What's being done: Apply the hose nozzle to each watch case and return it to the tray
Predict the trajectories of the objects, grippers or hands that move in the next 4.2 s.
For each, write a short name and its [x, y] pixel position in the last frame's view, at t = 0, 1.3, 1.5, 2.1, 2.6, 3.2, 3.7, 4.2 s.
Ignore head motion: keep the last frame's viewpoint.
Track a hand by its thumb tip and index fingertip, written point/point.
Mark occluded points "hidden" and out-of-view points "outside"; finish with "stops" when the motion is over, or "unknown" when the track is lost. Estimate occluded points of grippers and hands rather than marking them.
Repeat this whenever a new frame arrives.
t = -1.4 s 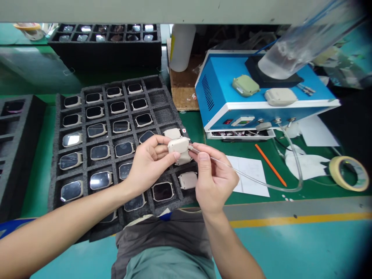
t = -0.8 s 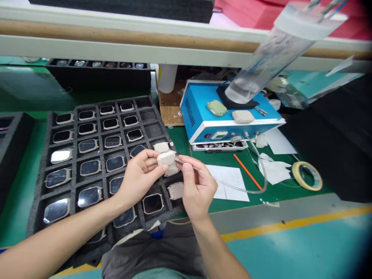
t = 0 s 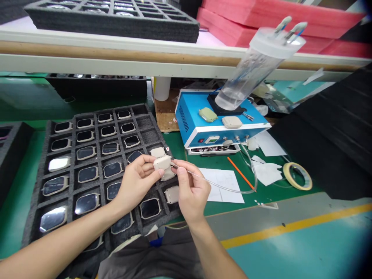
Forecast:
beige watch case: [162, 163] [162, 163] [162, 163] [163, 163] [157, 158] [153, 140] stops
beige watch case: [150, 208] [150, 208] [150, 208] [150, 208] [150, 208] [150, 208] [153, 168] [159, 165]
clear hose with metal nozzle: [235, 191] [236, 192] [236, 192] [236, 192] [243, 195] [242, 197] [247, 197] [228, 194]
left hand: [170, 170]/[159, 164] [170, 170]/[159, 164] [171, 172]/[159, 164] [170, 171]/[159, 165] [162, 160]/[153, 157] [153, 172]/[155, 164] [156, 180]/[154, 172] [163, 171]/[155, 162]
right hand: [181, 168]/[175, 165] [181, 168]/[174, 165] [181, 168]/[174, 165] [181, 168]/[175, 165] [179, 170]/[172, 166] [183, 168]/[180, 165] [188, 173]/[181, 170] [175, 174]/[172, 168]

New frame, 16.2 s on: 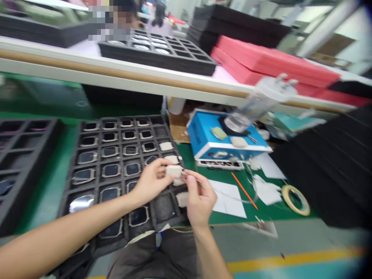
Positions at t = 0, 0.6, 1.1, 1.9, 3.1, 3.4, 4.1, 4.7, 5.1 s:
beige watch case: [174, 171] [163, 178] [159, 178] [158, 170] [172, 169] stops
clear hose with metal nozzle: [238, 200] [207, 192] [216, 195] [236, 189] [233, 187] stops
left hand: [175, 177]/[170, 167] [165, 187]/[168, 174] [169, 182]/[166, 181] [166, 170]/[167, 162] [173, 170]/[176, 162] stops
right hand: [185, 175]/[181, 172] [177, 180]/[185, 181] [177, 176]/[180, 176] [185, 171]/[185, 170] stops

